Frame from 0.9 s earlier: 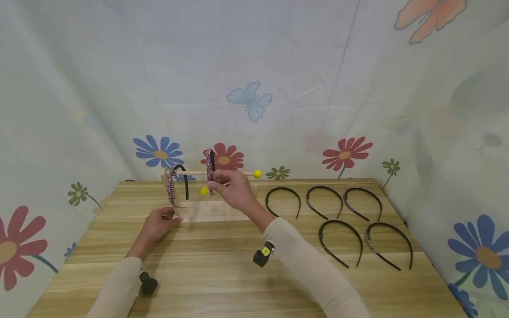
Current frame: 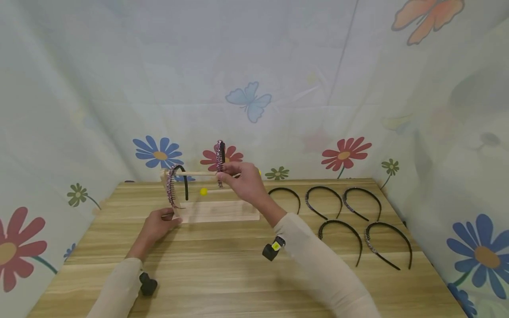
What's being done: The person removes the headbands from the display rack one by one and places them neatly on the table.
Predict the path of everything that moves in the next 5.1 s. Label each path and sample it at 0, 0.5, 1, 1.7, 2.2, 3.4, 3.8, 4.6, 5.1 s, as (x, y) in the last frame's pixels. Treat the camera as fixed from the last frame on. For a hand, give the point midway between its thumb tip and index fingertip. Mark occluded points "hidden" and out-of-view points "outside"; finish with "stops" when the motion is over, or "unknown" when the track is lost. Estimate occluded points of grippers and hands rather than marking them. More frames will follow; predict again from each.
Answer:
black headband with purple beads: (220, 162) (233, 156) (249, 156) (263, 163) (275, 174) (289, 209) (292, 221) (294, 236) (292, 239)
right hand: (214, 173) (227, 167) (241, 164) (253, 168) (261, 176) (271, 204) (273, 215) (274, 228) (271, 231)

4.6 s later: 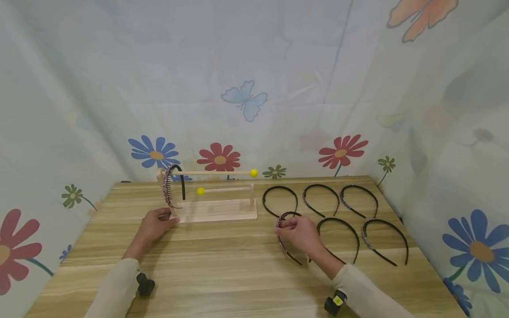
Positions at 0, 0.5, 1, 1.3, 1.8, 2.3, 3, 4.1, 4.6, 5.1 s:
right hand: (272, 227) (269, 230) (267, 232) (265, 234) (266, 234) (261, 213) (229, 195) (169, 193) (163, 195) (165, 194)

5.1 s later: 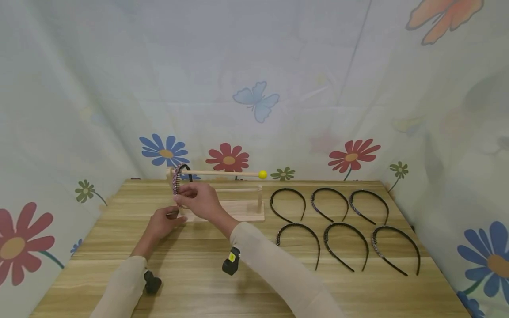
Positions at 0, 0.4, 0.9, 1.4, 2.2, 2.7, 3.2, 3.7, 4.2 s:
black toothed headband with pink beads: (181, 183) (186, 178) (198, 176) (208, 174) (217, 165) (230, 160) (246, 157) (257, 160) (265, 164)
right hand: (174, 193) (180, 189) (191, 186) (202, 184) (211, 178) (223, 170) (237, 166) (247, 167) (253, 169)

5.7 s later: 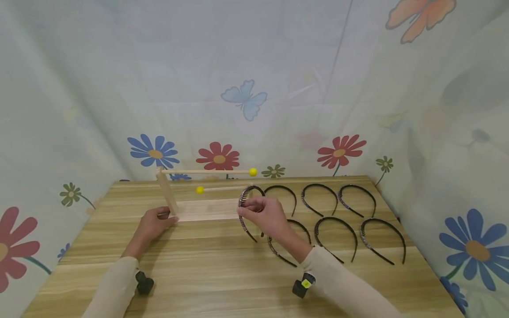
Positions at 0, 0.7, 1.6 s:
black toothed headband with pink beads: (252, 211) (252, 230) (247, 241)
right hand: (235, 208) (232, 224) (226, 232)

